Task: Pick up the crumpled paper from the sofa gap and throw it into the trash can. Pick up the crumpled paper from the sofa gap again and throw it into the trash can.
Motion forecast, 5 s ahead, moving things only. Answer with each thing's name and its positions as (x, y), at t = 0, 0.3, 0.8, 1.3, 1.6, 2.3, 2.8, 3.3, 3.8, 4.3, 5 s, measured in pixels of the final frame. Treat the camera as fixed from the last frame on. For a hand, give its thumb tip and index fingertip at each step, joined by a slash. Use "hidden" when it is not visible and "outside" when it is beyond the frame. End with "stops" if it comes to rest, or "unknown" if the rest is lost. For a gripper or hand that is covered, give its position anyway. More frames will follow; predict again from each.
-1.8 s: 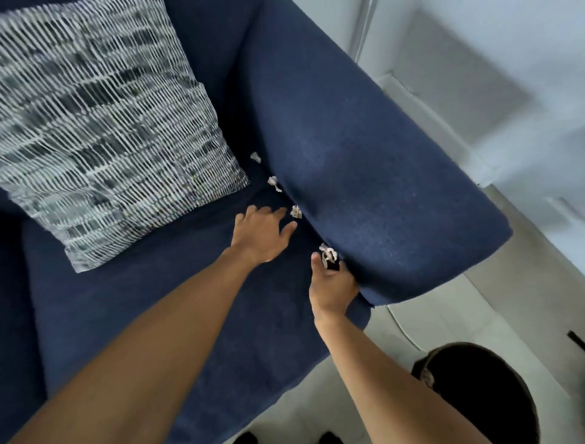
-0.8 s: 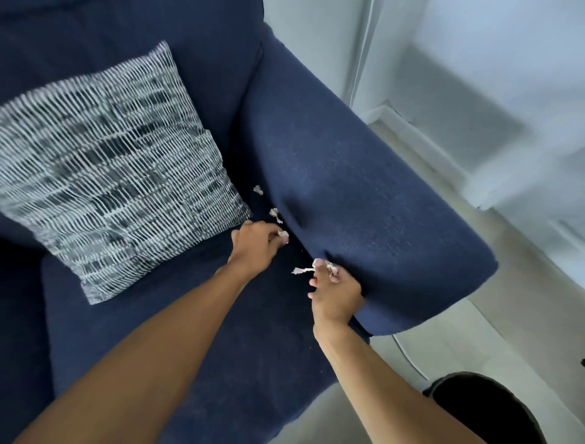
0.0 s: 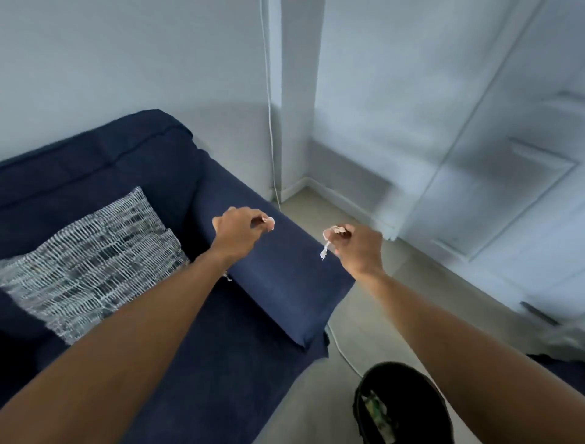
crumpled white paper scrap: (332, 236) (398, 251) (458, 341) (445, 411) hidden hidden hidden hidden hidden hidden hidden
crumpled white paper scrap: (269, 221) (343, 235) (412, 319) (406, 380) (411, 388) hidden hidden hidden hidden hidden hidden
left hand: (270, 218)/(271, 226) (338, 234)/(336, 239) (406, 320)/(402, 317) (400, 380)/(397, 377) (406, 387)/(404, 384) (432, 378)/(416, 338) (413, 296)/(396, 260) (293, 224)/(271, 194) (154, 243)/(128, 217) (160, 256)/(140, 237) (208, 259)/(206, 259)
right hand: (328, 230)/(330, 242) (394, 248)/(395, 254) (448, 340)/(451, 346) (435, 407)/(438, 406) (430, 409)/(463, 395) (457, 387)/(480, 381) (446, 315)/(470, 295) (338, 233)/(361, 202) (212, 238)/(233, 199) (192, 258)/(213, 224) (214, 270)/(226, 273)

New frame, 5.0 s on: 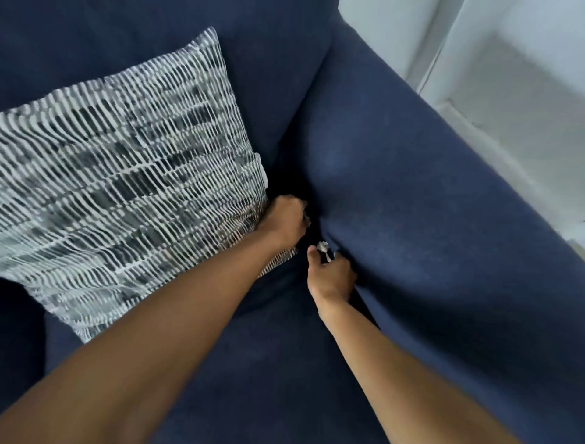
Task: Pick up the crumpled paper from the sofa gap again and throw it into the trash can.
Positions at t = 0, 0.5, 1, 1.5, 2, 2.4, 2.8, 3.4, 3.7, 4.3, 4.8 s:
crumpled white paper scrap: (324, 249) (328, 252) (327, 255) (469, 223) hidden hidden hidden outside hidden hidden hidden
crumpled white paper scrap: (306, 220) (305, 216) (305, 223) (328, 193) hidden hidden outside outside outside hidden hidden
left hand: (305, 221)/(301, 217) (301, 213)/(301, 216) (298, 222)/(303, 226) (326, 184)/(327, 195) unknown
right hand: (313, 245)/(327, 251) (321, 241)/(316, 249) (317, 249)/(310, 257) (456, 219)/(441, 262) unknown

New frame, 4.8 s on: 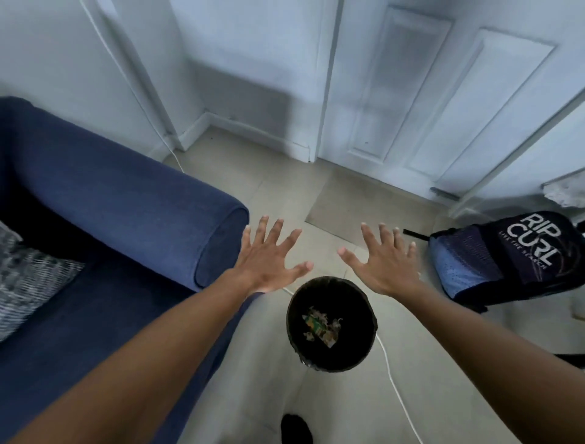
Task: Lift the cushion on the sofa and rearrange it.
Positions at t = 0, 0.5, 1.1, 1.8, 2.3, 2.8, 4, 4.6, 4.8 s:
black and white patterned cushion: (27, 279) (27, 279) (27, 279) (27, 279) (27, 279) (11, 278) (87, 344) (130, 367) (128, 371)
left hand: (312, 263)/(299, 225) (118, 191)/(99, 146) unknown
right hand: (342, 248)/(365, 223) (178, 153)/(221, 112) outside outside outside outside outside/(43, 276) (38, 340)/(101, 302) (32, 336)/(96, 293)

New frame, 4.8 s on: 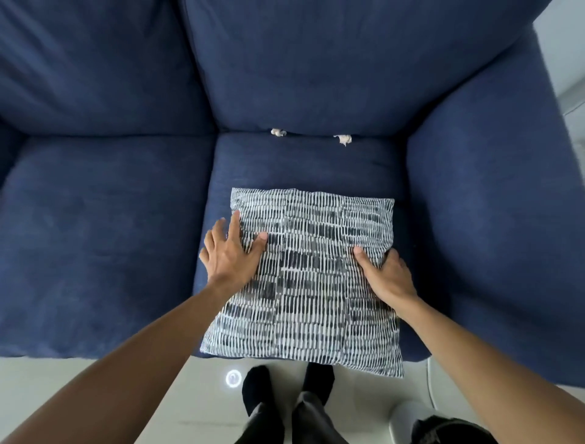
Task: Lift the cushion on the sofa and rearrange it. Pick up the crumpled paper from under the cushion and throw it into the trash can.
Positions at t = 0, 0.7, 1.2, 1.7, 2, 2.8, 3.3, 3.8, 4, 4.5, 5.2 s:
black and white patterned cushion: (308, 277) (306, 253) stops
crumpled white paper scrap: (278, 133) (278, 133) (278, 133) (278, 133) (278, 133) (281, 131) (279, 108) (337, 5) outside outside outside
crumpled white paper scrap: (344, 139) (344, 139) (344, 139) (344, 139) (344, 139) (350, 136) (368, 126) (494, 46) outside outside outside
left hand: (263, 232)/(235, 210) (271, 99)/(230, 43) (266, 25)/outside (293, 76)/(260, 51) (290, 113)/(273, 118) (277, 129)/(274, 139) (274, 105)/(275, 112) outside/(335, 20) outside outside outside
right hand: (357, 246)/(391, 246) (371, 118)/(419, 72) (385, 33)/outside (366, 92)/(411, 64) (347, 131)/(368, 131) (340, 133)/(342, 145) (360, 123)/(362, 138) (481, 38)/(474, 58) outside outside outside

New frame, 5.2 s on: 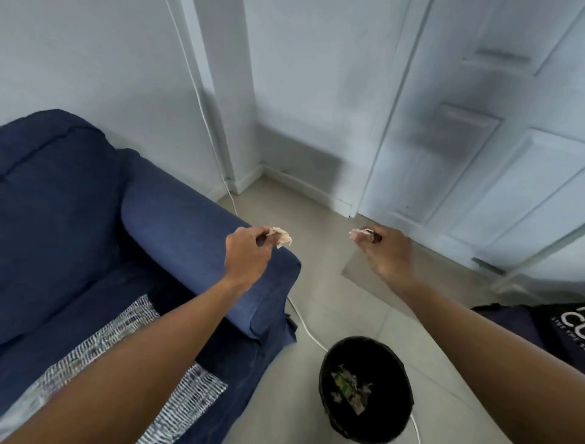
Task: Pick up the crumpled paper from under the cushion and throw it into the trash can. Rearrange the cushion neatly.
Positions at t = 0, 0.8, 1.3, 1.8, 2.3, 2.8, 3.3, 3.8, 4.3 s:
crumpled white paper scrap: (280, 237) (355, 370) (362, 389) hidden hidden hidden hidden hidden hidden
crumpled white paper scrap: (362, 233) (382, 386) hidden hidden hidden hidden hidden hidden hidden
left hand: (275, 233)/(276, 236) (353, 366)/(350, 366) (376, 394)/(351, 355) (370, 358)/(349, 321) (330, 253)/(305, 217) (129, 161)/(93, 127) outside outside outside
right hand: (352, 231)/(357, 239) (386, 378)/(404, 367) (394, 367)/(417, 356) (393, 347)/(413, 328) (380, 251)/(403, 224) (223, 143)/(260, 104) outside outside (37, 337)/(82, 282)

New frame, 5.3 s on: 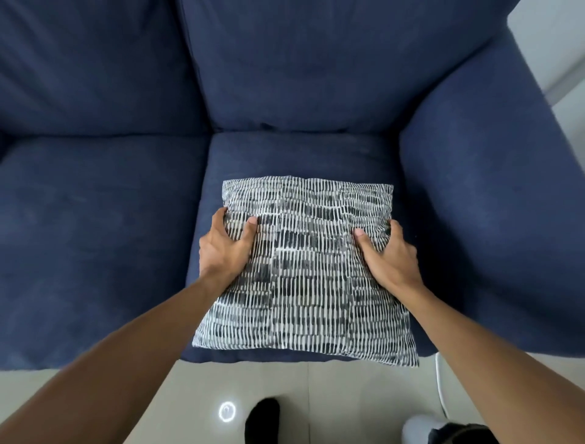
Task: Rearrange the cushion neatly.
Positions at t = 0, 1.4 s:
black and white patterned cushion: (306, 267) (308, 108)
left hand: (253, 215)/(222, 208) (265, 90)/(224, 56)
right hand: (358, 229)/(394, 220) (360, 97)/(389, 72)

